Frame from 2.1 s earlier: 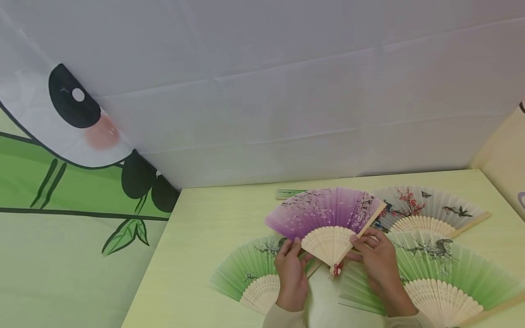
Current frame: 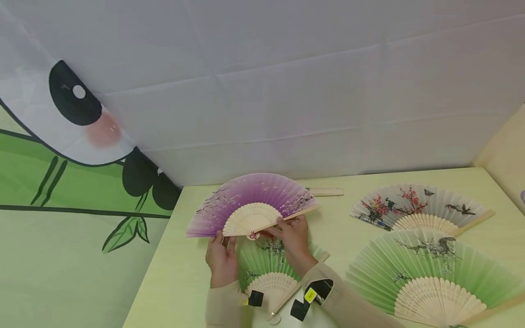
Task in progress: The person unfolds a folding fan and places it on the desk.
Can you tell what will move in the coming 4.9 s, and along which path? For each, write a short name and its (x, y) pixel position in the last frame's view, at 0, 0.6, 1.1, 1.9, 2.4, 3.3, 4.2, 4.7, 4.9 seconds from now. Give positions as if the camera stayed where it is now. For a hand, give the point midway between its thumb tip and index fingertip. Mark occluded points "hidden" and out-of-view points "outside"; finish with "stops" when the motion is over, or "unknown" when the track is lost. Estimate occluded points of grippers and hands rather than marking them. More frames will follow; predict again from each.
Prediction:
purple folding fan with red tassel: (250, 204) (232, 208) (223, 216) stops
left hand: (214, 228) (197, 231) (190, 235) (182, 239) (191, 230) (241, 219) (279, 211) (287, 204) (289, 203)
right hand: (275, 213) (253, 212) (244, 216) (245, 223) (264, 210) (294, 201) (313, 190) (311, 186) (308, 188)

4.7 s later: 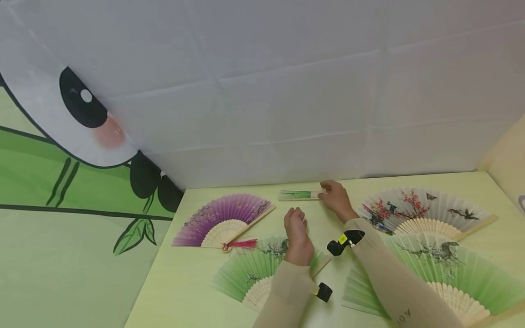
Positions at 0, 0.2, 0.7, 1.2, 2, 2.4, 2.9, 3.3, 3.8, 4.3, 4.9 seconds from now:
green folding fan with branch print: (312, 195) (312, 195) (310, 199) (308, 198) (311, 209) (315, 211) (318, 210) (320, 209) stops
left hand: (288, 207) (290, 205) (293, 205) (295, 207) (300, 210) (304, 215) (302, 216) (296, 218) (295, 221) (290, 223) (288, 225)
right hand: (312, 189) (309, 191) (307, 196) (307, 200) (307, 208) (313, 210) (322, 210) (327, 211) (335, 212) (339, 214) (342, 215)

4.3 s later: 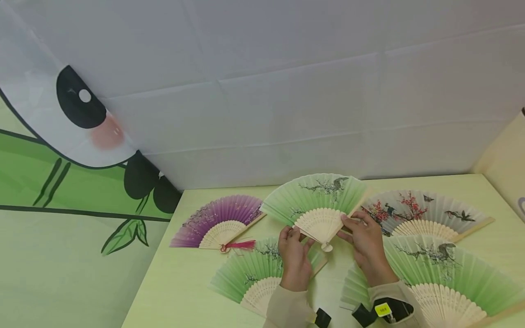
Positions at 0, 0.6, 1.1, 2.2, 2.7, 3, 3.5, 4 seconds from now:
left hand: (289, 224) (287, 226) (285, 228) (283, 227) (283, 226) (281, 226) (281, 228) (277, 230)

